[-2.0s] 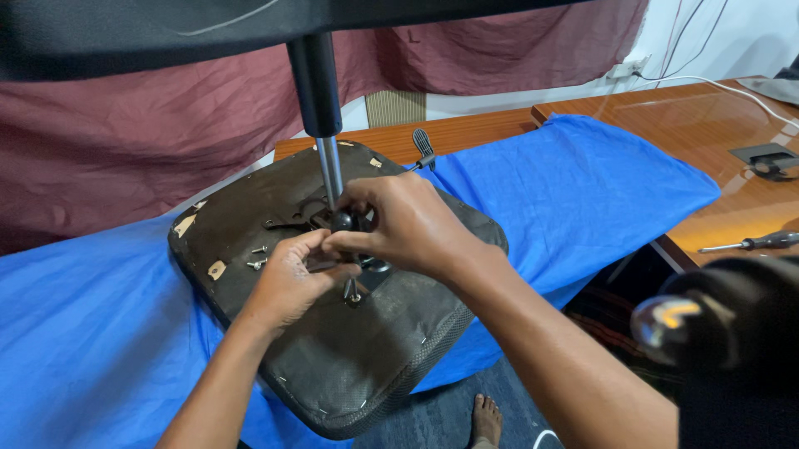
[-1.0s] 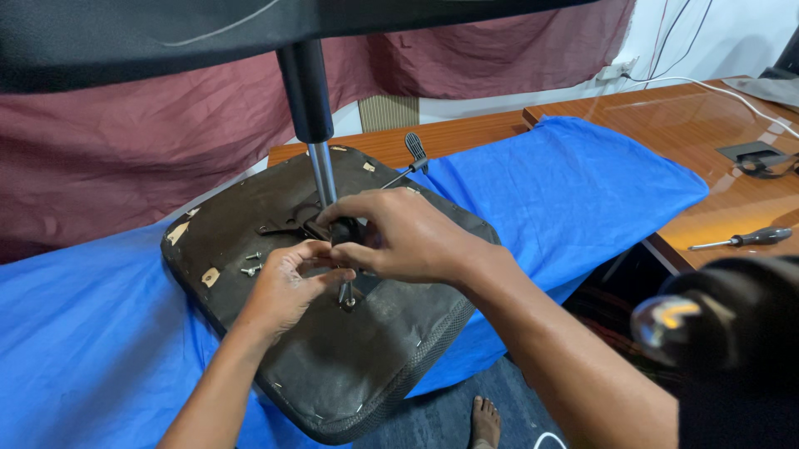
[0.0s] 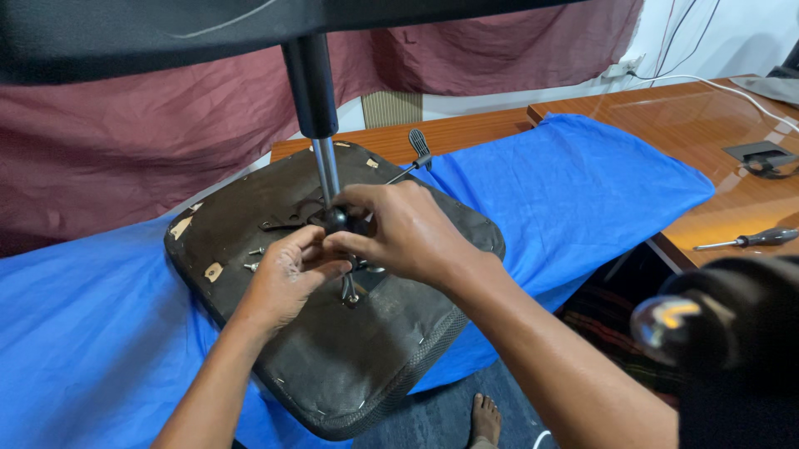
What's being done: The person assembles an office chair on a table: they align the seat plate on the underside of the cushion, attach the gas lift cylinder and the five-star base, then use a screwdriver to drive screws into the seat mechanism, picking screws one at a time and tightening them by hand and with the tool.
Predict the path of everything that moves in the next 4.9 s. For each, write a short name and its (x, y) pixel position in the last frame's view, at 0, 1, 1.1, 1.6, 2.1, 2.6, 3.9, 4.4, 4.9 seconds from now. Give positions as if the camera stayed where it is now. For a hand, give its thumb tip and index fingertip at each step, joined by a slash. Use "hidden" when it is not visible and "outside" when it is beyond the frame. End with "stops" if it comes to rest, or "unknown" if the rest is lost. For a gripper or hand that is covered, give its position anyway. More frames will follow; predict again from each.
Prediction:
left hand: (341, 268)/(341, 251) (354, 278)/(355, 254) (352, 273)/(359, 252) (352, 273)/(354, 248) (354, 265)/(349, 249) (341, 261)/(342, 250) (345, 264)/(343, 242) (352, 264)/(347, 240) (347, 262)/(354, 244)
right hand: (332, 247)/(341, 210) (322, 246)/(351, 219) (320, 246)/(359, 222) (322, 245)/(356, 218) (316, 252)/(336, 212) (308, 250)/(316, 212) (325, 239)/(327, 203) (327, 240)/(336, 204) (340, 238)/(329, 205)

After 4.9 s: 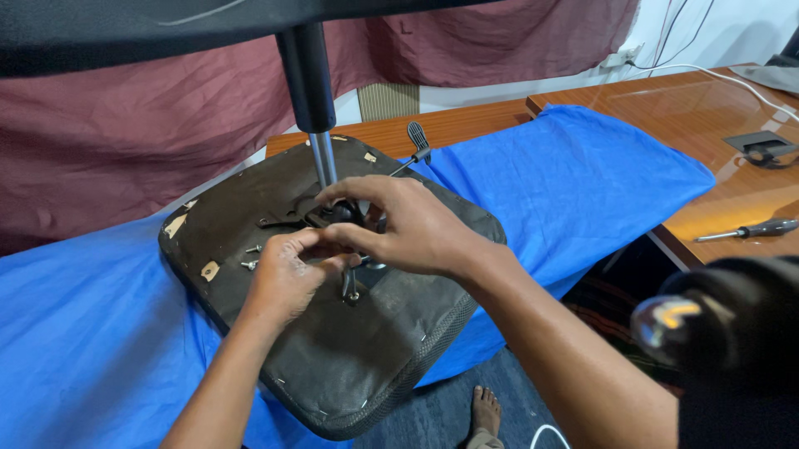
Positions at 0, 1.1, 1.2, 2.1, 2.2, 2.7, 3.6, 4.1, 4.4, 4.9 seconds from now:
left hand: (345, 259)/(352, 241) (344, 260)/(335, 239) (345, 259)/(341, 240) (350, 259)/(351, 240) (349, 260)/(352, 241) (349, 263)/(346, 243) (347, 262)/(342, 237) (351, 259)/(359, 240) (354, 259)/(352, 240) (357, 269)/(358, 252)
right hand: (339, 235)/(327, 201) (334, 231)/(324, 192) (329, 230)/(336, 189) (332, 229)/(327, 200) (326, 228)/(333, 196) (326, 231)/(326, 201) (340, 231)/(333, 194) (336, 229)/(344, 195) (321, 228)/(340, 195) (319, 241)/(355, 214)

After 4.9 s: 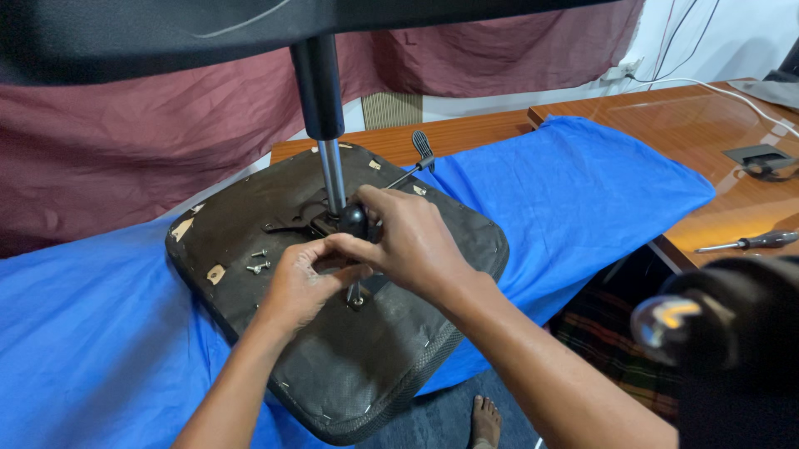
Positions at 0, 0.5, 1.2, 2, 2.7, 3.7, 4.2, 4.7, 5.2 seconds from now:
small silver screw: (358, 302) (356, 304) (354, 307) (357, 306) (353, 302) (345, 310) (347, 308) stops
right hand: (328, 246)/(363, 220) (319, 233)/(338, 211) (327, 238)/(370, 222) (341, 249)/(335, 213) (325, 237)/(353, 214) (318, 244)/(348, 223) (327, 241)/(358, 218) (344, 233)/(367, 209) (343, 237)/(367, 210)

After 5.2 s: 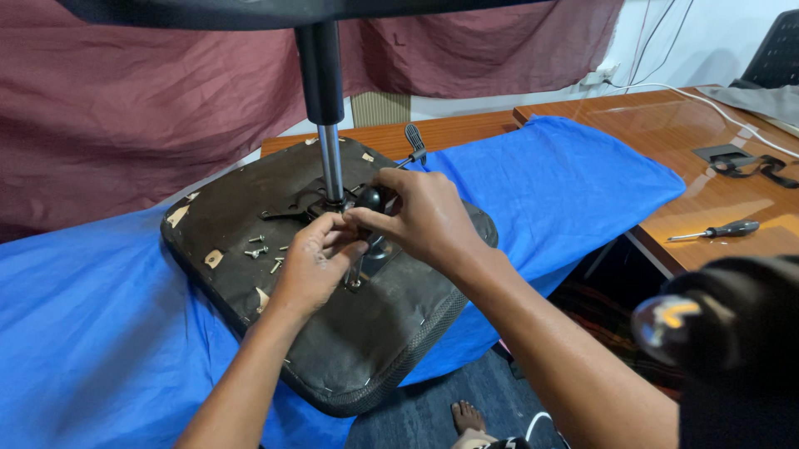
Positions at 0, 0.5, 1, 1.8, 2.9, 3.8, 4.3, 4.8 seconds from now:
left hand: (368, 244)/(363, 226) (375, 254)/(367, 228) (379, 262)/(369, 248) (367, 260)/(354, 240) (369, 255)/(355, 242) (362, 260)/(360, 242) (356, 267)/(341, 245) (272, 284)/(259, 268)
right hand: (349, 216)/(371, 193) (358, 211)/(393, 197) (370, 232)/(373, 207) (376, 231)/(354, 212) (359, 222)/(367, 195) (377, 224)/(349, 199) (378, 223)/(355, 202) (369, 223)/(374, 203)

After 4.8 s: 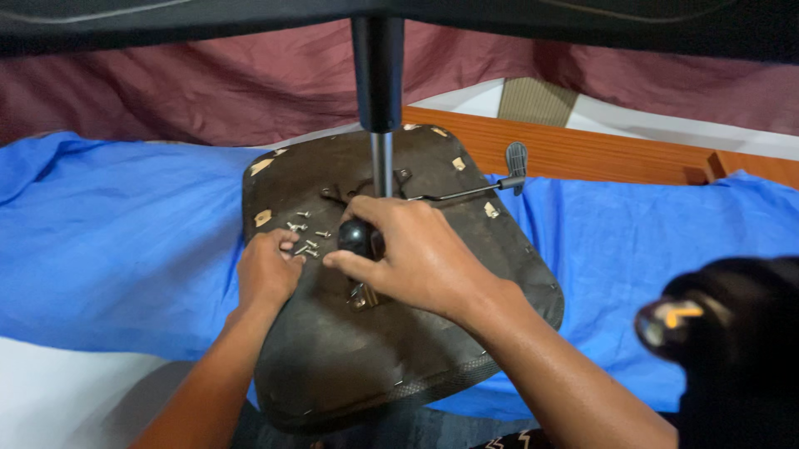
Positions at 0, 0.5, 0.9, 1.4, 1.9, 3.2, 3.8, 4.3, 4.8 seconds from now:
black-handled screwdriver: (357, 246) (384, 232) (457, 200) (502, 221) (455, 259) (500, 263) (487, 265) (489, 263) (494, 265)
small silver screw: (301, 251) (290, 248) (343, 260) (417, 277) hidden hidden hidden hidden hidden
left hand: (300, 259)/(295, 240) (290, 253)/(286, 250) (320, 268)/(319, 266) (416, 280)/(413, 272) (424, 280)/(429, 273) (459, 303)/(445, 278) (394, 311)/(340, 289) (394, 309)/(350, 289) (395, 308)/(352, 289)
right hand: (332, 262)/(361, 236) (365, 233)/(381, 221) (464, 167)/(478, 188) (498, 168)/(495, 177) (432, 278)/(435, 263) (480, 267)/(476, 258) (472, 282)/(465, 269) (474, 283)/(464, 266) (468, 272)/(463, 263)

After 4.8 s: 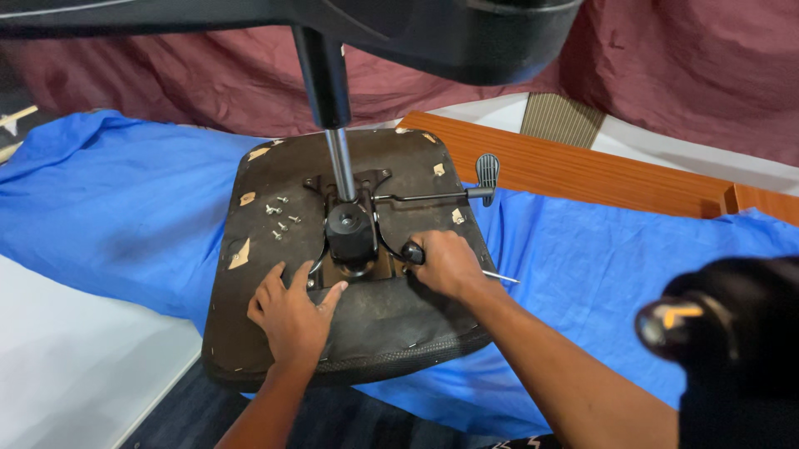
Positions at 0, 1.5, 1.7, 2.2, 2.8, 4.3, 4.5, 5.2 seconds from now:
black-handled screwdriver: (439, 261) (432, 262) (434, 263) (441, 261) (440, 263) (443, 262) (443, 264) (429, 198)
left hand: (342, 288)/(307, 265) (343, 288)/(307, 265) (342, 289)/(306, 266) (344, 288)/(303, 270) (344, 286)/(303, 269) (371, 294)/(358, 276) (402, 285)/(392, 265) (407, 266)/(397, 261)
right hand: (414, 264)/(411, 255) (407, 266)/(406, 260) (409, 267)/(407, 257) (408, 264)/(411, 255) (407, 268)/(413, 261) (416, 268)/(416, 255) (413, 268)/(416, 256) (406, 184)/(429, 181)

